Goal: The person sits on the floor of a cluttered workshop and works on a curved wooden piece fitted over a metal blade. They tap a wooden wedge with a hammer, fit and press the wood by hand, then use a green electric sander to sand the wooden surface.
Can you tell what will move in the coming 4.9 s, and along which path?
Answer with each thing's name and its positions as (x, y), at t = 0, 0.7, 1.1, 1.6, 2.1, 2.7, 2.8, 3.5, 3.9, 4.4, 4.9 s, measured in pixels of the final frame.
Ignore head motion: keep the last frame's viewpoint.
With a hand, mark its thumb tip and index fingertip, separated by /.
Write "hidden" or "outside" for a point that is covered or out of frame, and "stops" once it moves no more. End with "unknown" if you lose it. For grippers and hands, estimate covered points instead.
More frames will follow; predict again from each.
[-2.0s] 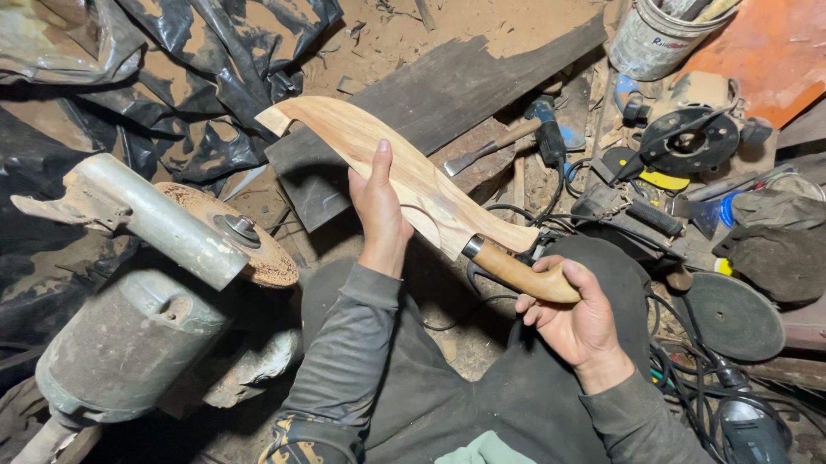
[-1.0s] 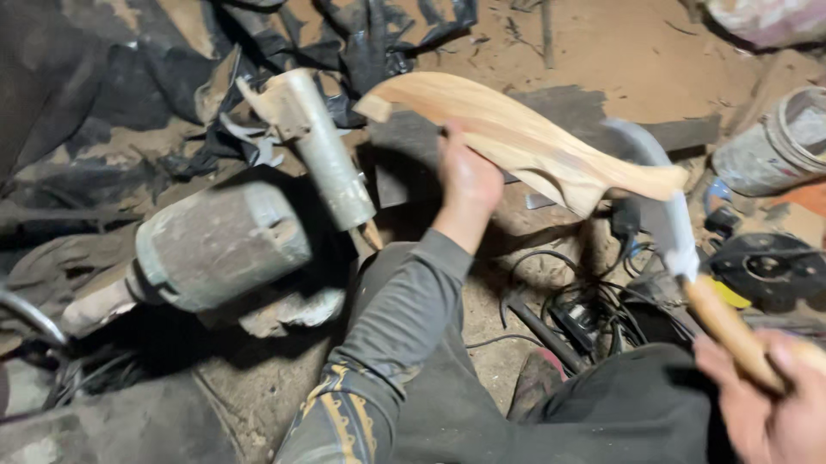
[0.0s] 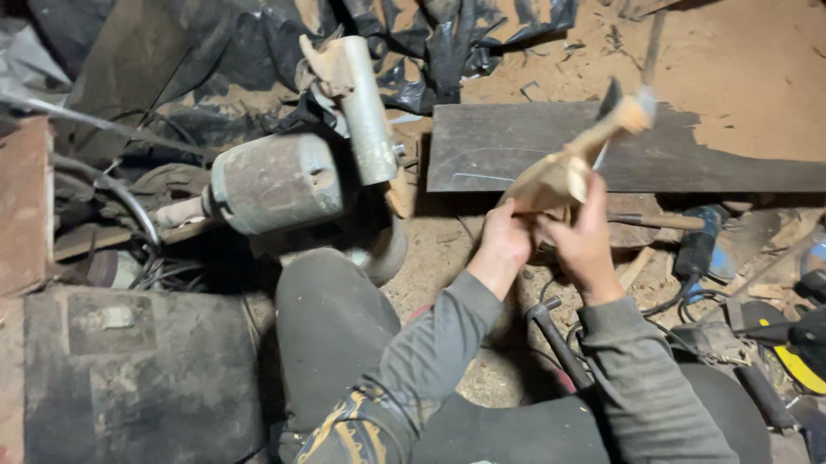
curved wooden sheath: (568, 168) (543, 205) (515, 219) (542, 221) (534, 224) (533, 223) (532, 222) (527, 223) stops
left hand: (509, 194)/(529, 183) (349, 253)/(337, 239) (354, 256)/(337, 234) (350, 251)/(336, 237) (350, 249)/(337, 238) (348, 252)/(332, 237) (347, 251)/(333, 236) (344, 251)/(337, 239) (341, 251)/(334, 236) (338, 252)/(334, 234) (337, 249)/(334, 241)
right hand: (545, 216)/(574, 168) (560, 178)/(530, 149) (507, 183)/(507, 187) (473, 200)/(489, 197) (464, 207)/(480, 202) (459, 207)/(477, 205) (457, 207)/(476, 205) (452, 208)/(471, 206) (453, 206)/(471, 204) (451, 210)/(470, 208) (446, 212)/(465, 210)

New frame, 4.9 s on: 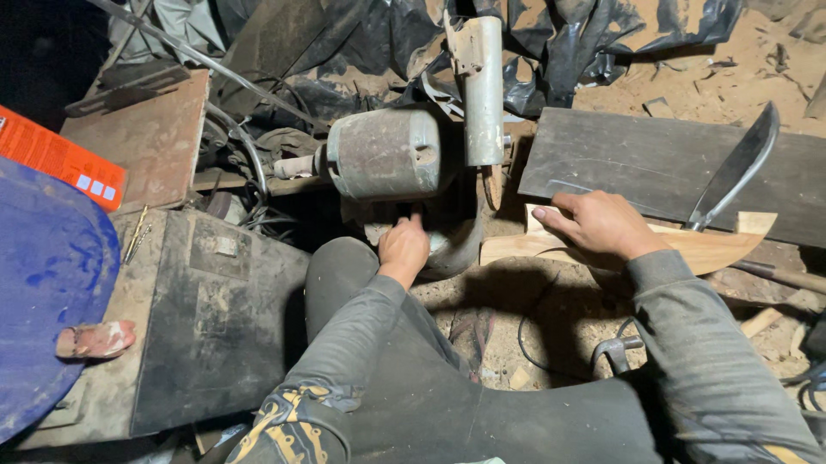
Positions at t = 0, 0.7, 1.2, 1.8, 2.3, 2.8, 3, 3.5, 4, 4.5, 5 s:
curved wooden sheath: (626, 245) (619, 245) (609, 243) (591, 259) (604, 253) (614, 255) (618, 254) (628, 232) (613, 218) (591, 204) (592, 200)
left hand: (417, 232)/(416, 224) (415, 228)/(417, 221) (411, 229)/(415, 215) (405, 213)/(406, 225) (413, 204)/(412, 214) (420, 201)/(414, 214) (415, 202)/(411, 211) (451, 227)/(458, 226) (505, 244)/(509, 245) (490, 228)/(495, 232) (479, 223)/(486, 229)
right hand: (541, 214)/(560, 217) (535, 215)/(551, 216) (535, 207)/(554, 211) (518, 217)/(540, 221) (532, 215)/(557, 221) (542, 215)/(565, 222) (544, 216)/(565, 221) (560, 193)/(576, 203) (556, 195)/(580, 201) (534, 185)/(560, 191) (522, 182)/(551, 188)

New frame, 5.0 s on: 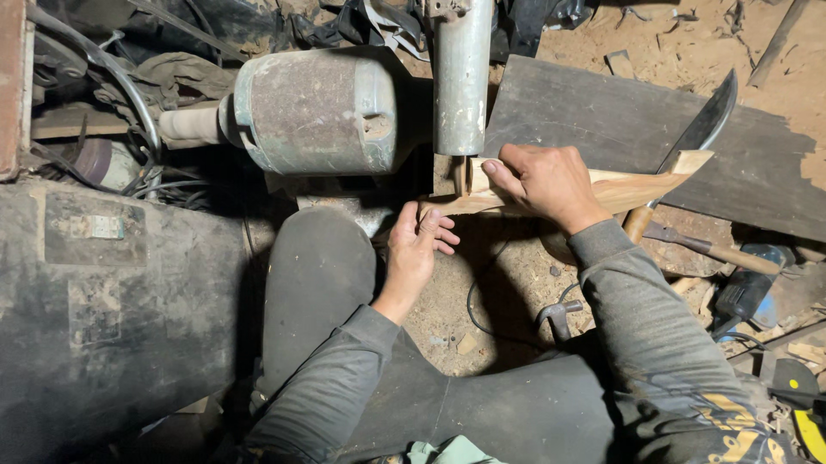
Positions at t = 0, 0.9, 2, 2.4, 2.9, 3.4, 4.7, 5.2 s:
curved wooden sheath: (561, 191) (568, 197) (550, 197) (568, 203) (569, 216) (564, 200) (592, 296) (624, 230)
machete with wooden handle: (684, 144) (684, 144) (684, 144) (684, 144) (684, 144) (684, 144) (684, 144) (674, 160)
left hand: (433, 209)/(441, 212) (428, 206)/(437, 210) (433, 214)/(439, 217) (425, 209)/(434, 212) (435, 232)/(440, 235) (432, 213)/(440, 216) (575, 315)/(625, 318) (589, 148)/(679, 199)
right hand: (487, 164)/(517, 172) (481, 161)/(511, 174) (486, 161)/(509, 175) (481, 159)/(504, 175) (487, 180)/(511, 189) (486, 163)/(511, 176) (778, 394)/(775, 383) (633, 220)/(642, 208)

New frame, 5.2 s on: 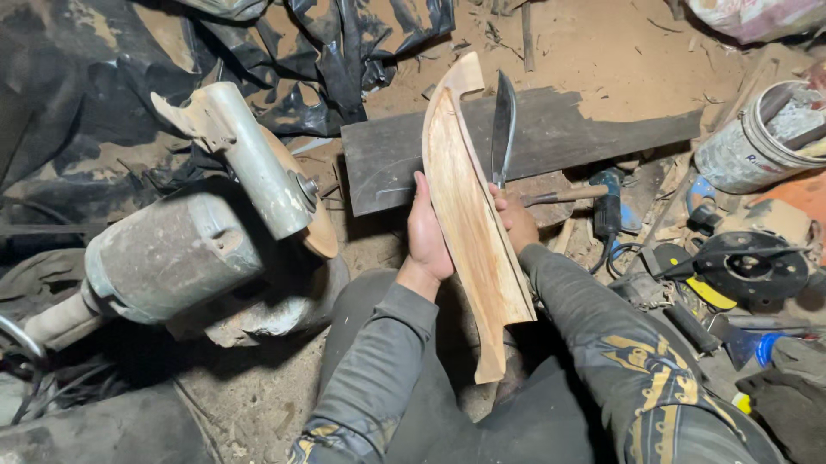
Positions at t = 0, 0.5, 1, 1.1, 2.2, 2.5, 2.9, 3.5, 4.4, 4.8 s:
curved wooden sheath: (467, 219) (461, 190) (466, 212) (458, 210) (472, 227) (477, 230) (483, 231) (477, 226) (495, 235) (496, 241)
machete with wooden handle: (502, 148) (606, 175) (487, 233) (476, 231) (489, 241) (492, 244) (498, 242) (504, 247) stops
left hand: (410, 175)/(487, 180) (408, 152)/(471, 133) (426, 183)/(490, 160) (426, 190)/(485, 168) (444, 198)/(495, 180) (451, 194)/(501, 179) (456, 191)/(510, 180) (454, 189)/(508, 176) (461, 201)/(521, 195) (467, 207)/(522, 201)
right hand: (494, 205)/(497, 193) (623, 276)/(586, 278) (548, 328)/(528, 343) (544, 328)/(524, 341) (548, 328)/(523, 339) (551, 331)/(524, 341) (555, 332)/(527, 343) (559, 333)/(535, 348) stops

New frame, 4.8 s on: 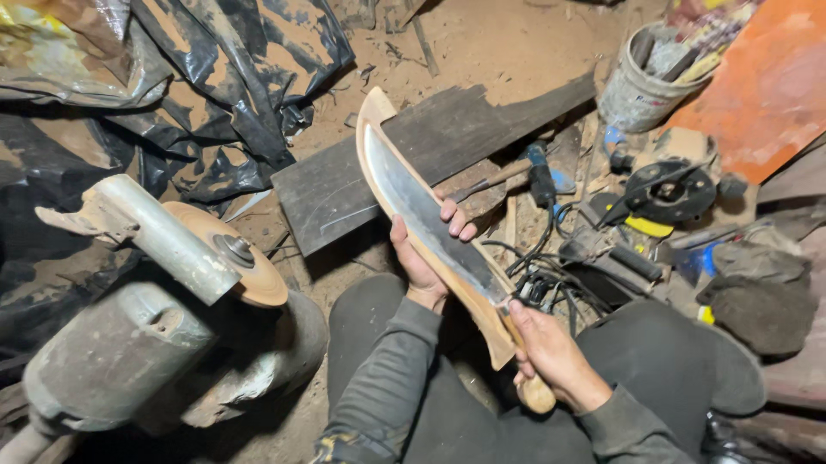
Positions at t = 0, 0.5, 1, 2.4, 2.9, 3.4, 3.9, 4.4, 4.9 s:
curved wooden sheath: (423, 238) (423, 241) (423, 237) (414, 222) (449, 291) (469, 294) (459, 306) stops
machete with wooden handle: (445, 245) (443, 252) (441, 248) (514, 301) (494, 432) (495, 422) (495, 429) stops
left hand: (385, 217)/(436, 196) (373, 220)/(438, 210) (381, 227)/(442, 215) (408, 209)/(407, 197) (453, 273)/(465, 262) (252, 387)/(225, 372) (248, 378)/(227, 361) (251, 375)/(232, 373) (251, 374)/(230, 372)
right hand: (514, 304)/(496, 328) (512, 305)/(496, 334) (509, 304)/(497, 339) (597, 271)/(588, 261) (473, 333)/(469, 327) (494, 329)/(481, 322) (483, 336)/(473, 330) (473, 341)/(464, 330) (474, 341)/(466, 333)

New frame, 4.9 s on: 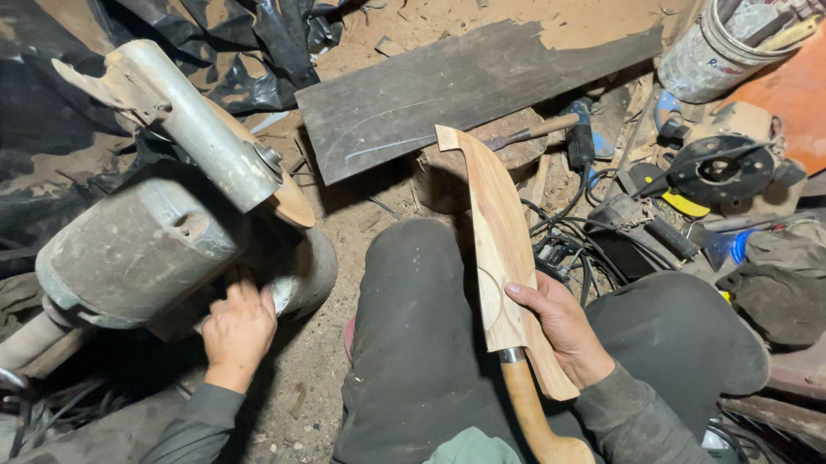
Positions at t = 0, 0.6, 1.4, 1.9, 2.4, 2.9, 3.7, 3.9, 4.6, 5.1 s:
curved wooden sheath: (501, 251) (528, 232) (613, 201) outside (817, 218) outside outside hidden hidden hidden
machete with wooden handle: (519, 378) (508, 377) (567, 375) (780, 334) (763, 281) (737, 307) stops
wood-handled chisel: (527, 133) (527, 133) (527, 133) (527, 133) (527, 133) (527, 133) (766, 37) (774, 45) hidden hidden
left hand: (268, 292)/(247, 287) (393, 317)/(386, 285) (600, 240)/(604, 225) (746, 261)/(735, 236) (482, 198)/(485, 193) (504, 211)/(499, 206) (512, 202)/(503, 196) (519, 200)/(509, 196) (515, 213)/(522, 220) (479, 249)/(494, 248)
right hand: (509, 287)/(498, 279) (519, 286)/(507, 263) (585, 416)/(659, 359) (768, 348)/outside (747, 290)/(811, 281) (696, 229)/(722, 224) (737, 55)/(741, 46) (787, 23)/(778, 25) (568, 415)/(569, 414) outside

